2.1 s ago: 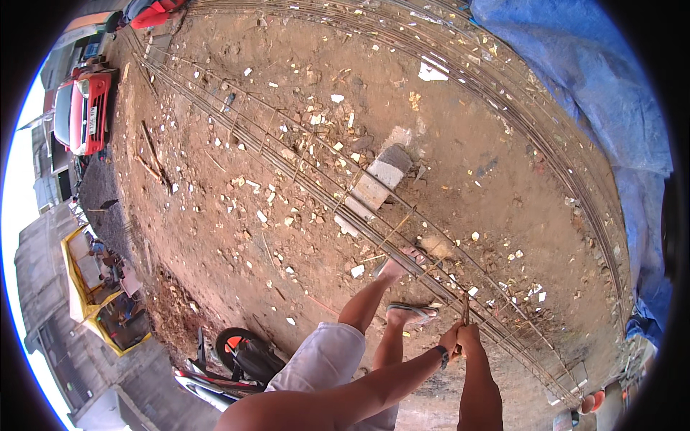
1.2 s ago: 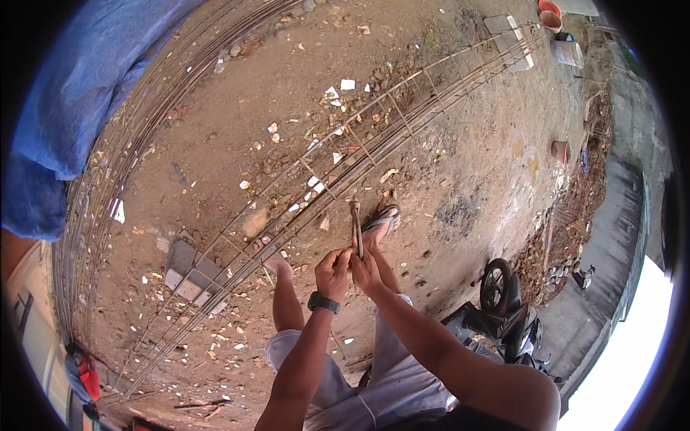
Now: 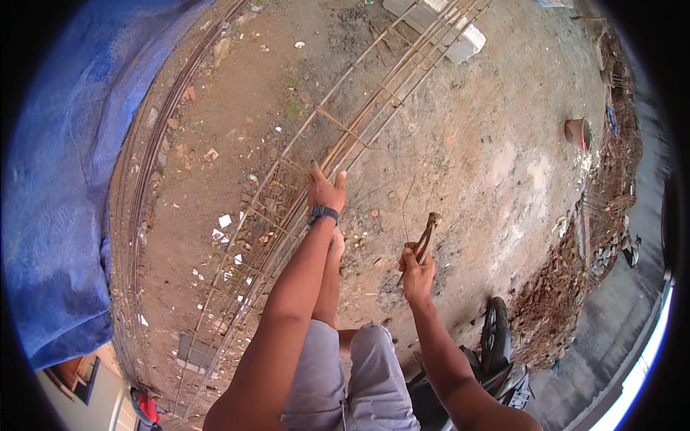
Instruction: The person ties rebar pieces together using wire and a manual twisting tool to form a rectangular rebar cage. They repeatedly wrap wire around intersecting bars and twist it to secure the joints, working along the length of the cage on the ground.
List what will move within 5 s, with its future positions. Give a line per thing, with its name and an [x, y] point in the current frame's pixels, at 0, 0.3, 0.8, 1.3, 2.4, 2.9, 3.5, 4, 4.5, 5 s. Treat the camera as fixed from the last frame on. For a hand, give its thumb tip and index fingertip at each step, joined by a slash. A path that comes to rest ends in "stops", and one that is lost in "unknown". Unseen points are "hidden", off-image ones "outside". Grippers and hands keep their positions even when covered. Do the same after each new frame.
rusty steel tying pincers: [425, 239] [432, 230] [454, 189] [488, 133] [440, 90] [428, 63] [436, 76] [441, 105] [435, 106] [401, 109]
thin tie wire: [404, 210] [409, 203] [443, 158] [469, 121] hidden hidden [461, 135] [462, 141] [463, 146] [463, 152]
long rectangular rebar cage: [275, 221] [275, 221] [294, 191] [310, 165] [322, 148] [317, 143] [298, 171] [277, 203] [309, 162] [308, 155]
left hand: [336, 174]/[320, 168] [359, 177]/[353, 169] [321, 175]/[321, 181] [411, 159]/[402, 151] [357, 125]/[350, 127] [347, 114]/[342, 114] [366, 84]/[352, 98] [377, 82]/[371, 96] [370, 90]/[368, 99] [366, 86]/[365, 100]
right hand: [406, 248]/[404, 246] [415, 241]/[413, 241] [439, 200]/[438, 204] [481, 143]/[476, 140] [434, 96]/[432, 98] [417, 63]/[416, 66] [434, 91]/[428, 84] [437, 116]/[429, 113] [440, 122]/[430, 119] [416, 118]/[414, 119]

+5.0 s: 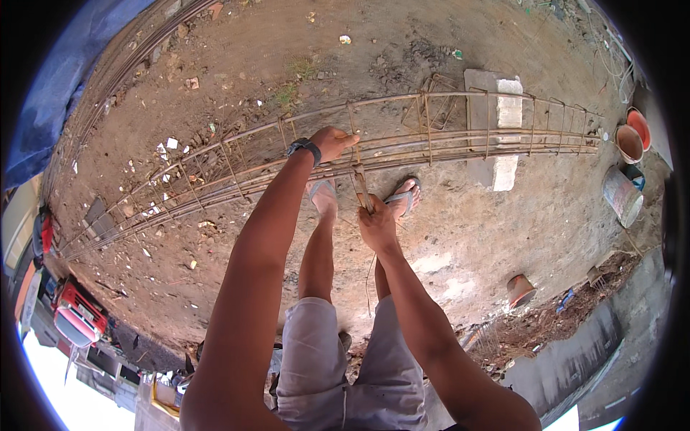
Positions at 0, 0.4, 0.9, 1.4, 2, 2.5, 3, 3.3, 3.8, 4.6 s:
rusty steel tying pincers: [362, 189] [368, 173] [384, 177] [381, 184] [367, 179] [372, 170] [374, 151] [374, 153] [355, 132] [357, 125]
thin tie wire: [369, 269] [364, 257] [358, 241] [343, 222] [332, 223] [342, 213] [334, 213] [331, 194] [343, 198] [399, 207]
left hand: [359, 138]/[352, 142] [355, 142]/[354, 147] [350, 140]/[350, 140] [352, 137]/[349, 142] [354, 145]/[348, 147] [357, 146]/[347, 147] [353, 146]/[344, 145] [357, 148]/[352, 149] [352, 149]/[354, 145] [365, 146]/[367, 146]
right hand: [363, 209]/[364, 206] [369, 191]/[373, 193] [363, 179]/[362, 178] [360, 174]/[361, 176] [345, 177]/[344, 178] [358, 173]/[351, 173] [360, 154]/[359, 155] [360, 156]/[360, 156] [356, 145]/[363, 144] [369, 139]/[376, 137]

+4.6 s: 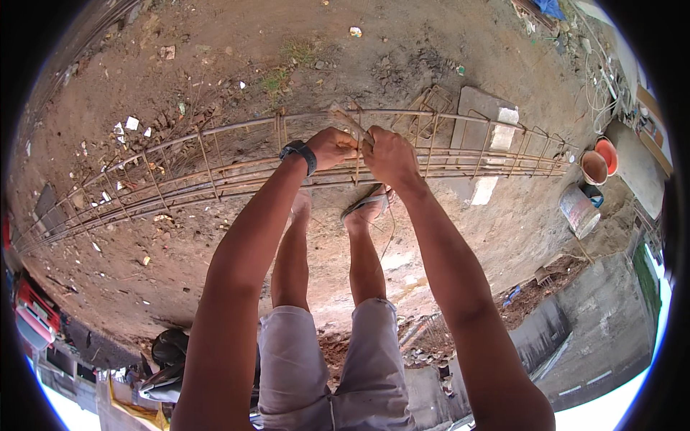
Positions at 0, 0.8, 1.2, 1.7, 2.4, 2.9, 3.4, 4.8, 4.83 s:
rusty steel tying pincers: [358, 129] [396, 163] [399, 162] [386, 171] [382, 166] [389, 175] [396, 176] [548, 229] [549, 228]
thin tie wire: [390, 219] [399, 231] [403, 227] [382, 201] [378, 201] [375, 213] [392, 222] [546, 221] [548, 220]
left hand: [360, 151]/[359, 151] [360, 152]/[358, 149] [358, 152]/[360, 147] [357, 153]/[359, 148] [356, 152]/[357, 147] [367, 190]/[364, 182] [392, 193]/[399, 200] [533, 196]/[531, 179] [532, 185]/[536, 168]
right hand: [369, 146]/[375, 144] [408, 177]/[408, 156] [400, 174]/[406, 145] [391, 183]/[400, 185] [393, 181]/[406, 191] [401, 206]/[417, 182] [402, 199]/[411, 204] [539, 234]/[536, 230] [542, 231]/[539, 226]

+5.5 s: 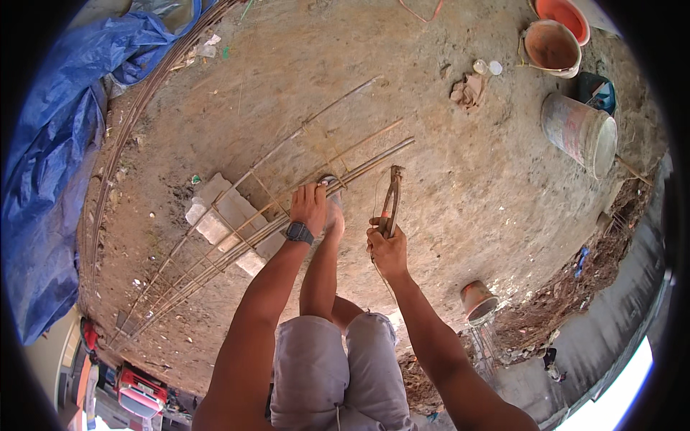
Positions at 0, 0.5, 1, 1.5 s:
rusty steel tying pincers: [390, 203] [354, 187] [362, 180] [345, 168]
thin tie wire: [375, 232] [350, 230] [355, 215] [354, 222]
left hand: [322, 201]/[321, 183] [327, 168]/[319, 162] [331, 166]/[318, 164] [322, 160]/[322, 158]
right hand: [371, 229]/[371, 223] [348, 218]/[350, 213] [358, 212]/[361, 208] [351, 190]/[352, 186]

